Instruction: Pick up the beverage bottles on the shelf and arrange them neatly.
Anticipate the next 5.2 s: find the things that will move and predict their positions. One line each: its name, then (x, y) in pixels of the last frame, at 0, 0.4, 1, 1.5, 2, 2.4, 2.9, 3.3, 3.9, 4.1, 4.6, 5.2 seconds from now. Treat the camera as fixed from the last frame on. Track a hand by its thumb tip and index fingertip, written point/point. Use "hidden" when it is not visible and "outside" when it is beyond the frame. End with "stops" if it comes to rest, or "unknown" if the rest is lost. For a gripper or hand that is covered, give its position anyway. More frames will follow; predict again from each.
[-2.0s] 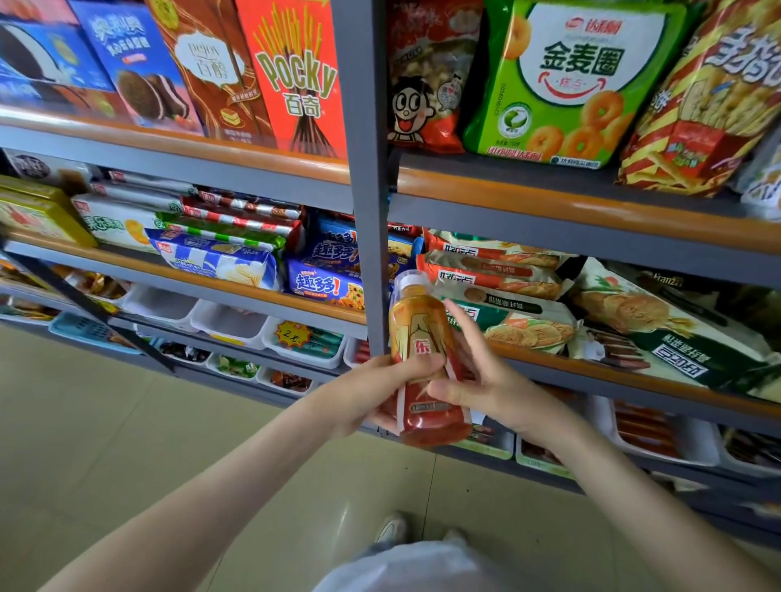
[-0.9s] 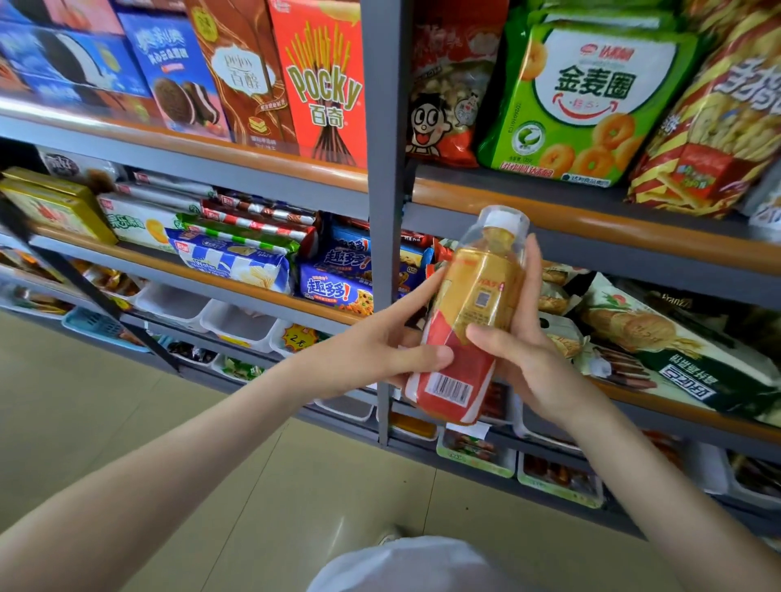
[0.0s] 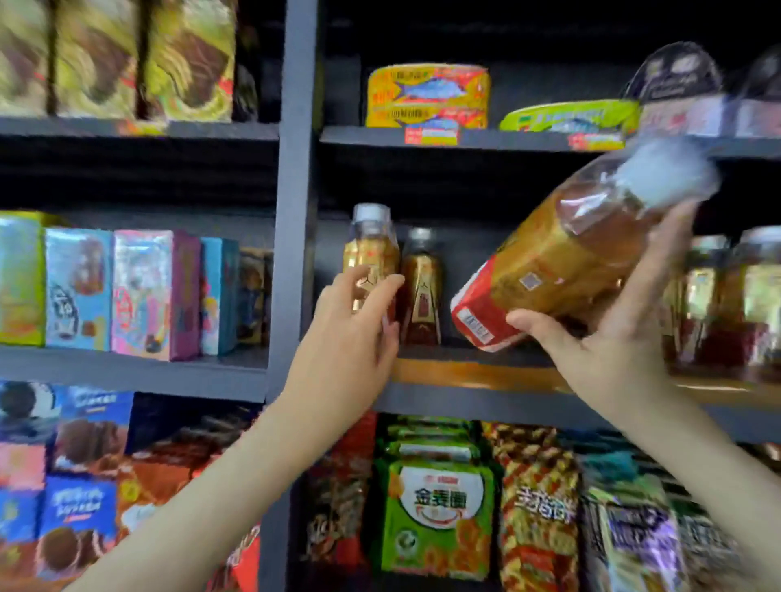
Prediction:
gold and red drink bottle: (567, 250) (469, 259) (424, 288) stops
gold and red drink bottle: hidden (651, 299) (651, 299) (651, 299) (651, 299) (652, 302) (637, 274) (716, 339) outside outside outside outside
left hand: (388, 325)/(393, 281) (387, 308)/(390, 244) (391, 313)/(390, 243) (393, 308)/(395, 250) (551, 334)/(541, 287) (579, 336)/(547, 345) (581, 371)/(553, 356) (732, 476)/(632, 305) outside outside outside outside
right hand: (510, 304)/(662, 179) (449, 277)/(473, 172) (406, 324)/(413, 224) (404, 308)/(429, 225) (615, 317)/(655, 239) (617, 295)/(650, 224) (607, 286)/(630, 207) (659, 376)/outside outside outside outside outside

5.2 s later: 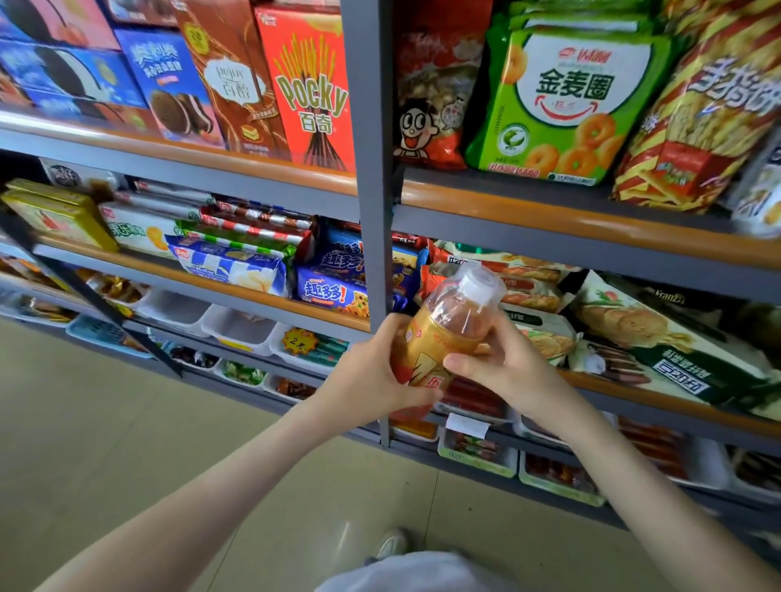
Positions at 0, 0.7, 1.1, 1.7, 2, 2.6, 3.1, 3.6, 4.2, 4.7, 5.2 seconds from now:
gold and red drink bottle: (439, 342) (513, 290) (614, 224) hidden hidden outside outside stops
gold and red drink bottle: hidden hidden hidden hidden hidden hidden hidden hidden outside (555, 411) (530, 435)
left hand: (447, 392)/(423, 326) (513, 335)/(489, 260) (570, 251)/(582, 174) outside unknown
right hand: (435, 361)/(450, 305) (534, 270)/(583, 219) (599, 213)/outside unknown

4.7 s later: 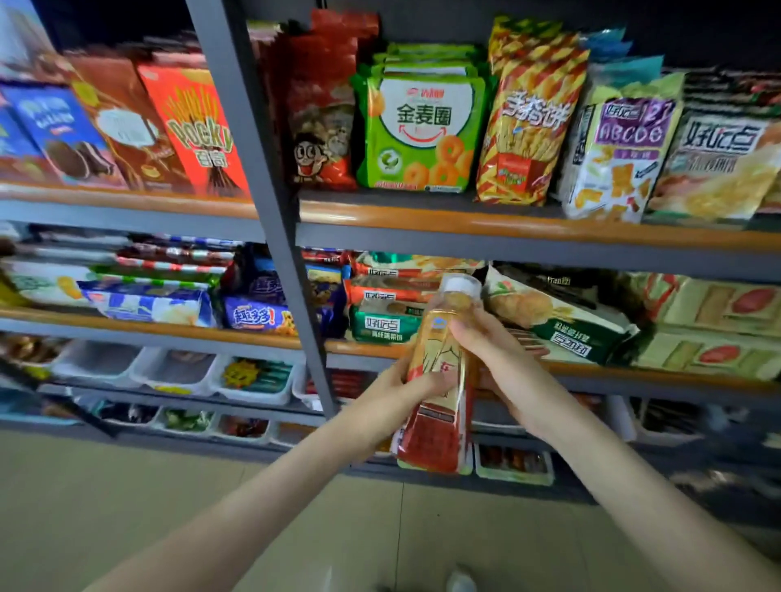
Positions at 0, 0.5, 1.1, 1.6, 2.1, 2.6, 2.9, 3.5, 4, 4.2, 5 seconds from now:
gold and red drink bottle: (442, 376) (436, 406) (413, 388) (419, 331) hidden outside outside outside outside stops
left hand: (465, 380)/(452, 361) (421, 379)/(416, 385) (427, 413)/(402, 355) (419, 382)/(394, 280) outside outside outside outside outside outside outside
right hand: (440, 322)/(443, 301) (431, 363)/(413, 377) (397, 397)/(430, 325) (391, 363)/(451, 252) unknown

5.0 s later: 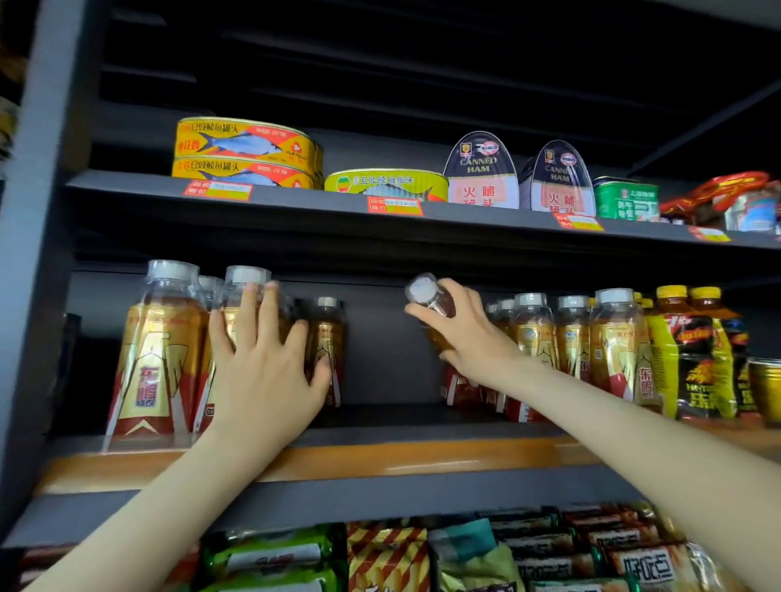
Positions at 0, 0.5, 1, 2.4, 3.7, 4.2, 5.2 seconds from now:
gold and red drink bottle: (448, 336) (354, 494) outside hidden outside (232, 578) (334, 357)
left hand: (321, 359)/(292, 340) (463, 572)/(359, 365) outside unknown
right hand: (450, 352)/(411, 301) (350, 529)/(364, 353) outside unknown

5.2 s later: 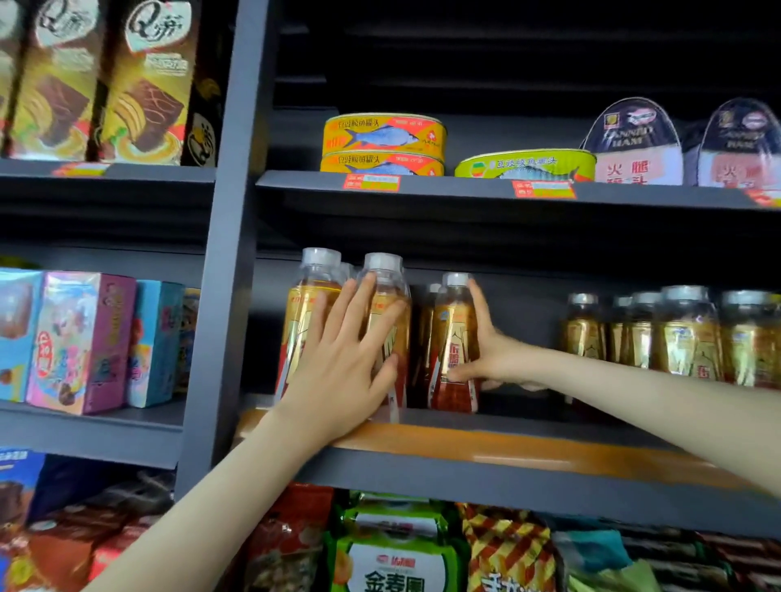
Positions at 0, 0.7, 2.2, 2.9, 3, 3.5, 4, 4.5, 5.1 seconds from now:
gold and red drink bottle: (583, 342) (583, 342) (577, 300) outside outside outside outside outside outside
left hand: (393, 349)/(397, 299) (393, 351)/(396, 302) (453, 339)/(448, 296) outside outside outside outside outside outside
right hand: (442, 370)/(469, 274) (438, 357)/(458, 286) (560, 347)/(540, 264) outside outside outside outside outside outside

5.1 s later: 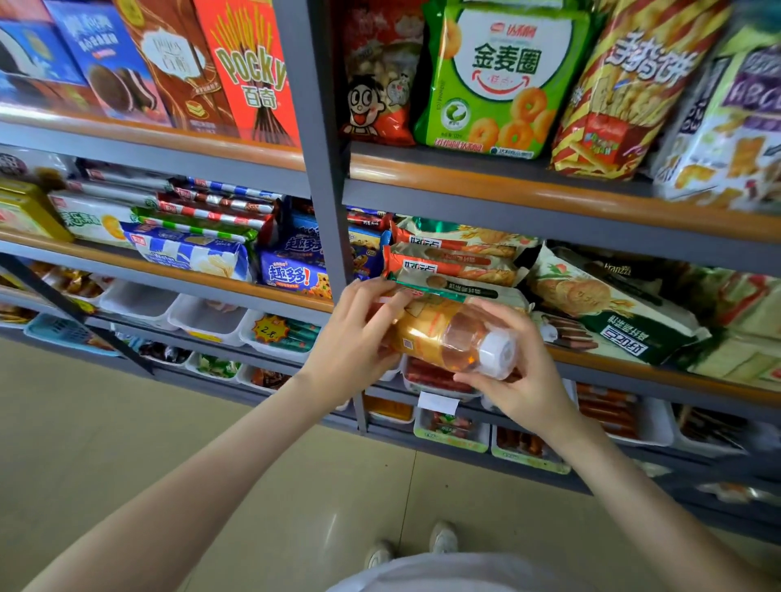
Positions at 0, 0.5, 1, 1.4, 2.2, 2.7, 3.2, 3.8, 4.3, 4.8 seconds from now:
gold and red drink bottle: (442, 333) (466, 275) hidden hidden outside outside outside outside hidden hidden
gold and red drink bottle: outside outside outside outside outside outside hidden hidden (472, 326) (428, 360)
left hand: (401, 348)/(406, 288) (470, 332)/(448, 254) outside outside outside outside outside unknown
right hand: (451, 372)/(480, 292) (463, 288)/(491, 208) unknown

